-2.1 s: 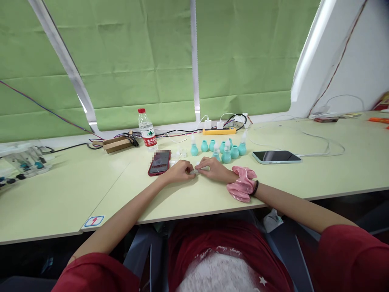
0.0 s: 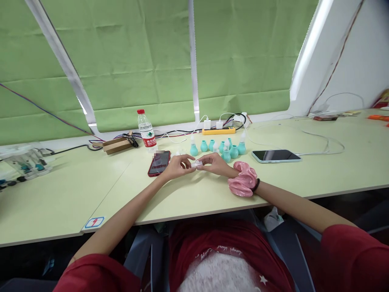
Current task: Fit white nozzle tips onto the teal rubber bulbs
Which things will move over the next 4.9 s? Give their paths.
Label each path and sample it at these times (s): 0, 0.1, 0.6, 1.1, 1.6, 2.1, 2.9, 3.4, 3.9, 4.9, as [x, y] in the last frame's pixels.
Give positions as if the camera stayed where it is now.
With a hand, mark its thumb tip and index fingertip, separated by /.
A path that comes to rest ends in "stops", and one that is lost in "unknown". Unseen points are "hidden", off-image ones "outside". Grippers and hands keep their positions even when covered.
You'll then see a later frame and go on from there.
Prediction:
teal rubber bulb: [204, 147] [204, 147] [204, 147] [204, 148] [203, 124] [189, 165] [186, 170] [189, 170] [194, 172] [184, 171]
left hand: [195, 169]/[196, 163] [195, 168]/[197, 159] [198, 165]/[200, 160] [208, 144]/[206, 141] [198, 123]/[198, 116] [193, 170]/[194, 158] [193, 173]/[193, 168] [195, 170]/[193, 164] [199, 173]/[197, 166] [196, 170]/[194, 168]
right hand: [198, 168]/[195, 164] [198, 167]/[195, 163] [197, 168]/[197, 167] [197, 168]/[198, 168] [199, 164]/[200, 163] [200, 165]/[198, 160] [198, 172]/[194, 168] [197, 169]/[196, 171] [198, 169]/[200, 173] [200, 160]/[204, 160]

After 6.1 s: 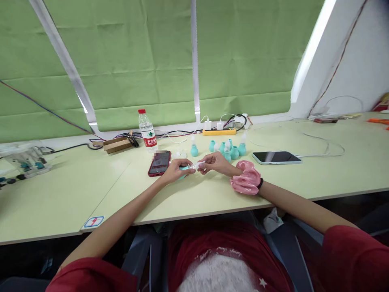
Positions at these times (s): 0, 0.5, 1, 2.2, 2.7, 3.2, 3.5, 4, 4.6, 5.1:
teal rubber bulb: [184, 170] [187, 171] [197, 159] [205, 147] stops
white nozzle tip: [196, 165] [196, 167] [196, 146] [204, 137] stops
white nozzle tip: hidden hidden hidden hidden hidden [181, 160] [191, 162] [194, 162] [192, 166] [192, 159]
left hand: [195, 171]/[194, 170] [196, 171]/[193, 171] [198, 147]/[196, 150] [192, 135]/[194, 134] [180, 166]/[177, 162] [179, 164]/[182, 163] [185, 165]/[192, 161] [188, 168]/[193, 165] [191, 170]/[195, 164] [192, 165]/[190, 152]
right hand: [201, 167]/[198, 166] [201, 165]/[202, 168] [198, 162]/[198, 158] [206, 162]/[198, 162] [194, 168]/[195, 158] [195, 168]/[199, 162] [195, 166]/[194, 160] [198, 165]/[196, 160] [198, 165]/[196, 165] [196, 160]/[195, 156]

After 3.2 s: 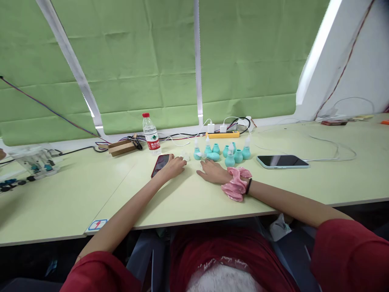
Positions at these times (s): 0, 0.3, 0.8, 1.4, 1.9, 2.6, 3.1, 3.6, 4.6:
white nozzle tip: [184, 163] [194, 166] [197, 166] [195, 169] [195, 163] [195, 163] [194, 163] [195, 162] [198, 161]
left hand: [182, 168]/[185, 167] [188, 168]/[195, 165] [191, 172]/[196, 168] [194, 173]/[198, 168] [195, 169]/[194, 156] [196, 168]/[194, 155] [197, 167]/[194, 157] [194, 163]/[194, 158] [197, 168]/[195, 156]
right hand: [198, 171]/[202, 166] [198, 170]/[197, 163] [201, 168]/[199, 164] [202, 168]/[199, 168] [199, 163]/[198, 160] [199, 162]/[197, 159] [199, 162]/[196, 160] [198, 165]/[195, 159] [200, 156]/[200, 158]

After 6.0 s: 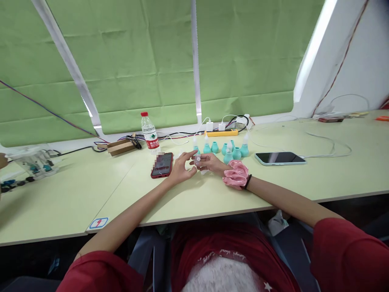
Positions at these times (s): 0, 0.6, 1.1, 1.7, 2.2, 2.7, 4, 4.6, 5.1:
teal rubber bulb: [236, 154] [236, 154] [236, 154] [236, 154] [237, 152] [219, 163] [218, 173] [218, 167] [214, 168]
white nozzle tip: [198, 159] [197, 161] [196, 163] [195, 159] [198, 163] [198, 162] [205, 172] [212, 157] [204, 164]
left hand: [195, 167]/[199, 152] [199, 165]/[201, 158] [199, 166]/[201, 161] [196, 162]/[199, 159] [200, 167]/[199, 162] [196, 165]/[195, 160] [207, 176]/[209, 170] [188, 170]/[190, 168] [199, 163]/[198, 161]
right hand: [200, 160]/[196, 162] [197, 169]/[193, 164] [197, 170]/[192, 166] [221, 151]/[219, 146] [233, 156]/[241, 156] [219, 166]/[215, 156] [212, 177]/[219, 175] [211, 167]/[214, 171] [208, 170]/[210, 171]

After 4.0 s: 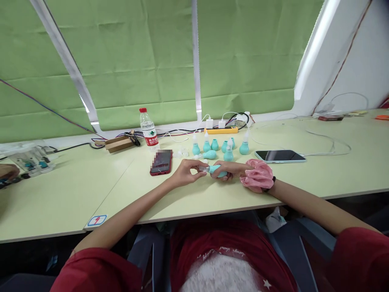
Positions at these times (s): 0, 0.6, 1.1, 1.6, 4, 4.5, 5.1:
white nozzle tip: [205, 170] [212, 155] [203, 162] [203, 163] [210, 160] [210, 159] [212, 157]
left hand: [207, 174]/[210, 167] [187, 167]/[189, 165] [199, 161]/[198, 158] [200, 163]/[197, 163] unknown
right hand: [212, 175]/[219, 173] [211, 164]/[213, 169] [208, 167]/[209, 169] [209, 169]/[210, 168] [207, 171]/[217, 174] [209, 171]/[215, 174] [211, 162]/[215, 167]

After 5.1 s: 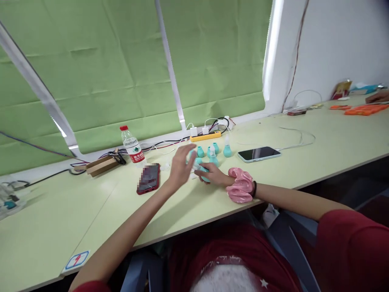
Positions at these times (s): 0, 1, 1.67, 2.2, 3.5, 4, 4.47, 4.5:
teal rubber bulb: [204, 174] [207, 176] [223, 158] [227, 160] stops
white nozzle tip: [197, 166] [195, 169] [216, 149] [227, 147] stops
white nozzle tip: hidden hidden hidden hidden hidden [171, 167] [176, 168] [179, 168]
left hand: [194, 156]/[193, 152] [190, 165]/[196, 168] [192, 167]/[194, 162] [183, 172]/[184, 170] [184, 173]/[187, 171] [169, 167]/[172, 163] [173, 173]/[178, 166] [176, 173]/[180, 166]
right hand: [196, 172]/[200, 177] [195, 176]/[200, 179] [214, 154]/[218, 157] [222, 156]/[226, 149] [187, 172]/[186, 170] [187, 172]/[187, 174] [185, 168]/[187, 172] [185, 168]/[187, 171]

